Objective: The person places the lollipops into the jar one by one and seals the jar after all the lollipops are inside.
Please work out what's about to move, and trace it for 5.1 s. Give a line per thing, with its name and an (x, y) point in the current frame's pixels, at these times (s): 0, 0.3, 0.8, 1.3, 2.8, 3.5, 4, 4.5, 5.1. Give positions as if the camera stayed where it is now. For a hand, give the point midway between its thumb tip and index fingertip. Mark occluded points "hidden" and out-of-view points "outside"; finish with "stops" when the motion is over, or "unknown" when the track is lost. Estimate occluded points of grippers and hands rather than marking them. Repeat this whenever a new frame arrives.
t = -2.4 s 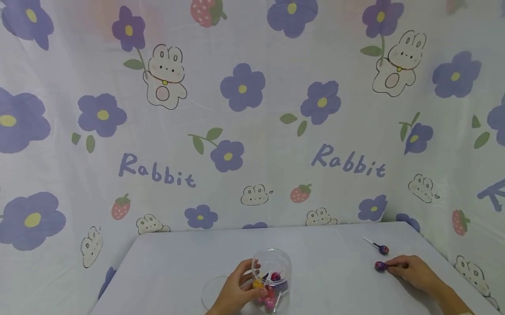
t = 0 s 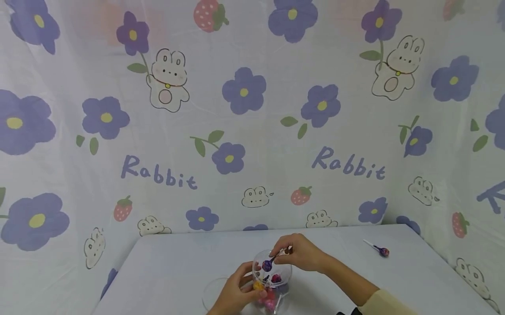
purple and red wrapped lollipop: (384, 252) (384, 252) (384, 252) (384, 252) hidden hidden (373, 249) (365, 243) (343, 237)
right hand: (275, 250) (273, 247) (286, 242) (305, 234) (362, 235) (363, 236) (370, 233) (366, 230) (346, 225)

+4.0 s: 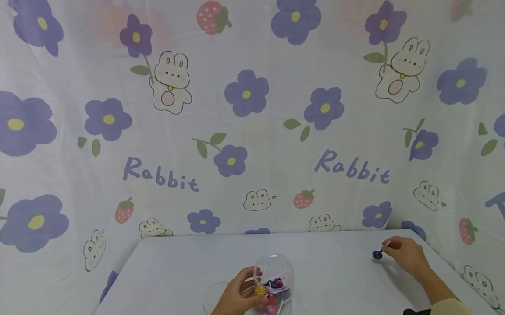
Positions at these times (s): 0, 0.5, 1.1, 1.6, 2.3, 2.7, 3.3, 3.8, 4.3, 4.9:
purple and red wrapped lollipop: (377, 255) (369, 248) (347, 241) (319, 240) (283, 256) (271, 268) hidden hidden hidden hidden
left hand: (267, 268) (268, 268) (268, 269) (268, 268) (268, 269) (268, 268) (268, 267) (268, 267) (264, 263) (225, 277)
right hand: (374, 238) (371, 234) (350, 229) (325, 227) (292, 239) (278, 244) (280, 249) (277, 273) stops

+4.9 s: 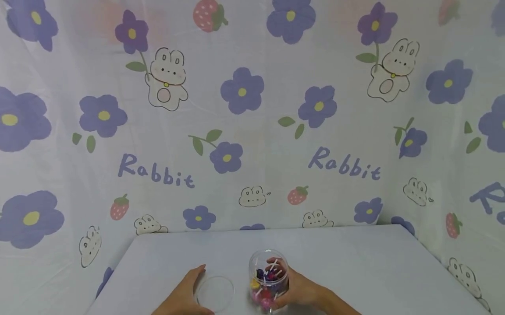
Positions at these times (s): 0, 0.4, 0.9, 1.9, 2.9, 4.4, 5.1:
clear round plastic jar lid: (215, 292) (215, 291) (220, 281) (229, 256) (246, 250) (263, 254) (270, 261)
left hand: (221, 272) (223, 277) (229, 265) (243, 241) (256, 237) (273, 242) (281, 251)

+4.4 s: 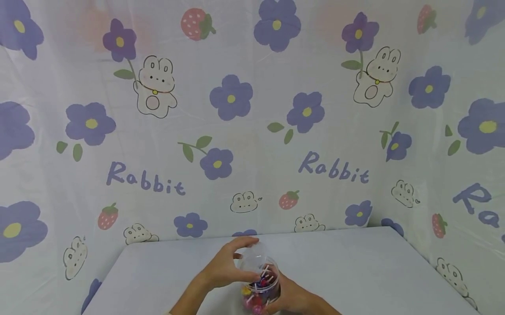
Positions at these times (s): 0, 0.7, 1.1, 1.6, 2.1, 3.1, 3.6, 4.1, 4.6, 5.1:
clear round plastic jar lid: (254, 260) (261, 266) (263, 267) (265, 271) (262, 271) stops
left hand: (264, 247) (272, 256) (274, 258) (276, 262) (274, 262) (260, 257) (259, 254) (262, 258) stops

